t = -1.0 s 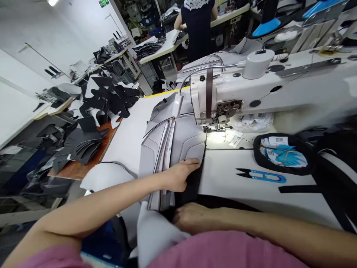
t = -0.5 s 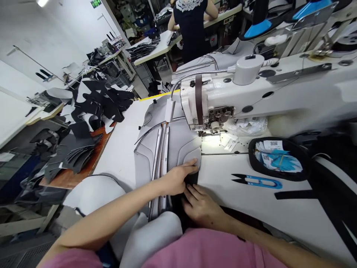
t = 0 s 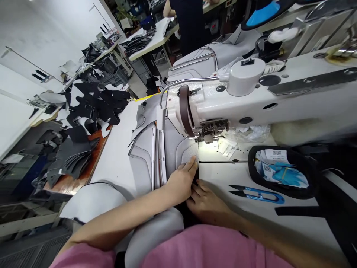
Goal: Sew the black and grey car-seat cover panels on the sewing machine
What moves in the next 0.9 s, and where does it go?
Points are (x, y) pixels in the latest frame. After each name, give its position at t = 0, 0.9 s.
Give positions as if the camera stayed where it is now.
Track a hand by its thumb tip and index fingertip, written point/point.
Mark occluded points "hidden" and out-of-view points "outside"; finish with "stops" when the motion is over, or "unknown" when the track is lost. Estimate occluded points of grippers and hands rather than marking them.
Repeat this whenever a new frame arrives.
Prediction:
left hand: (186, 182)/(198, 164) (188, 174)/(198, 158)
right hand: (191, 201)/(185, 196) (199, 190)/(193, 192)

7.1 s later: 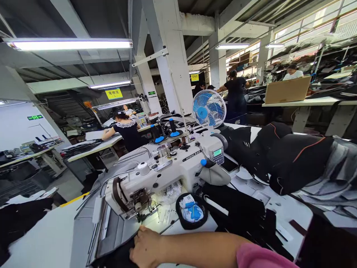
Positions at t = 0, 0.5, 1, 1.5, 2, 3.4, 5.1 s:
grey and black car-seat cover: (109, 231) (108, 243) (108, 234) (107, 235) (107, 231) (83, 246) (88, 246)
right hand: (134, 265)/(141, 253) outside/(137, 256) outside/(128, 263) (155, 260)/(139, 257) (150, 252)/(135, 247) outside outside

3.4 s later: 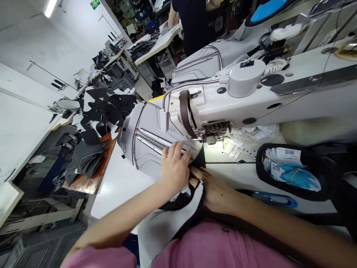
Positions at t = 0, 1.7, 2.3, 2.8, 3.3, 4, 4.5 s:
left hand: (184, 164)/(190, 150) (181, 159)/(193, 147) (193, 167)/(197, 147) (196, 164)/(200, 147) stops
right hand: (195, 192)/(186, 182) (201, 198)/(194, 200) (200, 183)/(193, 176) (199, 179)/(196, 174) (200, 179)/(196, 173) (201, 178)/(197, 174) (202, 172)/(197, 168)

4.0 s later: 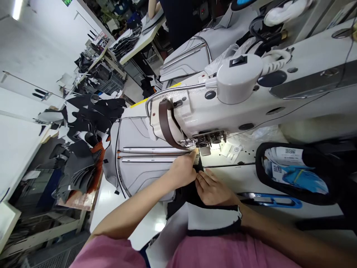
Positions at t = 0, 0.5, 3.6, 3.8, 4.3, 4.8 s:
grey and black car-seat cover: (152, 156) (153, 156) (146, 159) (142, 162) (144, 158) (144, 153)
right hand: (199, 186)/(195, 180) (200, 178)/(195, 173) (208, 185)/(191, 176) (217, 180)/(199, 173) (211, 178)/(198, 175) (204, 173)/(194, 166)

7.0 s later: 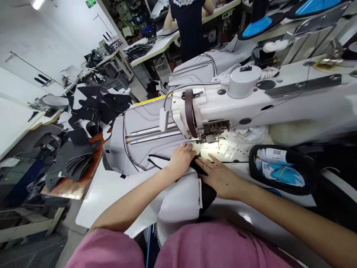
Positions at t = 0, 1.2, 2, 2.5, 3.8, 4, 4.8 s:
grey and black car-seat cover: (153, 143) (151, 141) (148, 155) (150, 163) (154, 160) (154, 157) (155, 159)
left hand: (194, 154)/(196, 153) (190, 150)/(193, 149) (175, 159)/(187, 147) (176, 188)/(187, 170) (194, 155)/(198, 155) (196, 151)/(197, 149) (190, 178)/(196, 162)
right hand: (205, 185)/(197, 176) (201, 175)/(197, 168) (205, 181)/(188, 166) unknown

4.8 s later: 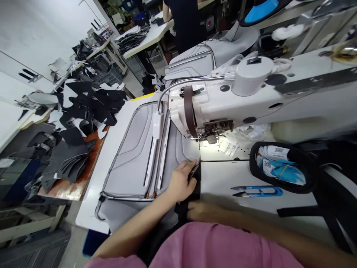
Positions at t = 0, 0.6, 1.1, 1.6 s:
grey and black car-seat cover: (153, 160) (156, 153) (154, 148) (154, 150)
left hand: (190, 178)/(196, 162) (196, 165)/(200, 153) (199, 153)/(197, 152) (198, 160)/(191, 146)
right hand: (188, 210)/(187, 208) (200, 188)/(194, 183) (200, 176)/(195, 168) (200, 184)/(196, 177)

